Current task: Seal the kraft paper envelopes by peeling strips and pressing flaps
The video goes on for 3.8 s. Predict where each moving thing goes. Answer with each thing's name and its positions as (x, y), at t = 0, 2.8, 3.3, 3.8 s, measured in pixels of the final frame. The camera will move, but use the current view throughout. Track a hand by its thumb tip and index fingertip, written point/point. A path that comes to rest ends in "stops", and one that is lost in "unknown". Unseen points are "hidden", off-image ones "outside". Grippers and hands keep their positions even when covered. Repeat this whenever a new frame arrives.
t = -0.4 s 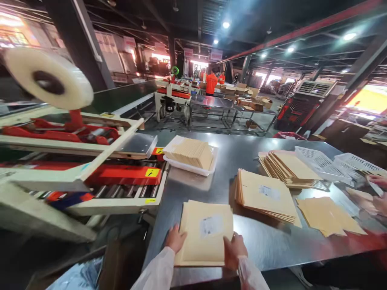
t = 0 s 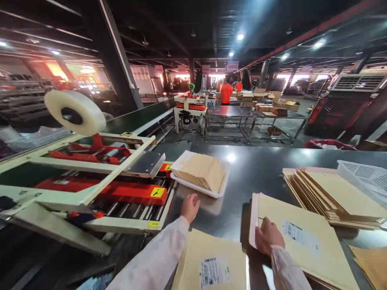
labelled kraft envelope: (299, 240) (207, 267) (200, 273) (204, 270)
left hand: (198, 202)/(197, 197) (192, 253)/(196, 258) (180, 232)/(181, 232) (165, 223)/(163, 221)
right hand: (260, 224)/(263, 221) (180, 280)/(181, 264) (195, 267)/(203, 246) (194, 269)/(199, 251)

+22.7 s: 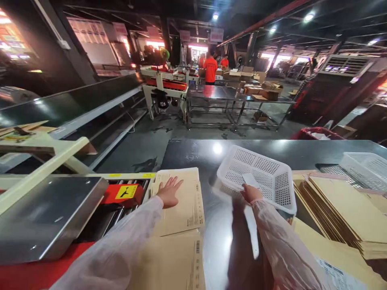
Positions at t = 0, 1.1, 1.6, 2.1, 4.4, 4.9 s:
labelled kraft envelope: (330, 266) outside outside outside outside hidden
right hand: (242, 194)/(241, 183) outside outside outside unknown

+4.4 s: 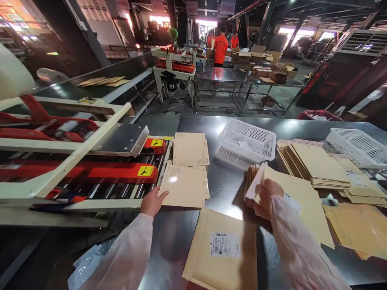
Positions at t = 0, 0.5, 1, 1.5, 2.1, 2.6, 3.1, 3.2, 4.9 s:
labelled kraft envelope: hidden (237, 244) (223, 239) (217, 249) (221, 252) (223, 249) (228, 248) (228, 250) hidden
labelled kraft envelope: hidden (283, 199) (283, 199) (283, 199) (283, 199) (283, 199) (283, 199) (283, 199) (232, 253)
flat tan packet: (183, 186) (172, 252) hidden hidden hidden hidden hidden hidden hidden
flat tan packet: hidden (184, 183) (184, 183) (184, 183) (184, 183) (184, 183) (184, 183) (184, 183) (188, 249)
left hand: (168, 192)/(163, 190) (154, 238)/(156, 239) (186, 255)/(187, 262) (161, 211)/(163, 213) (185, 212)/(184, 213) (182, 239)/(179, 229) (210, 214)/(210, 216) (206, 240)/(207, 245) (184, 254)/(187, 260)

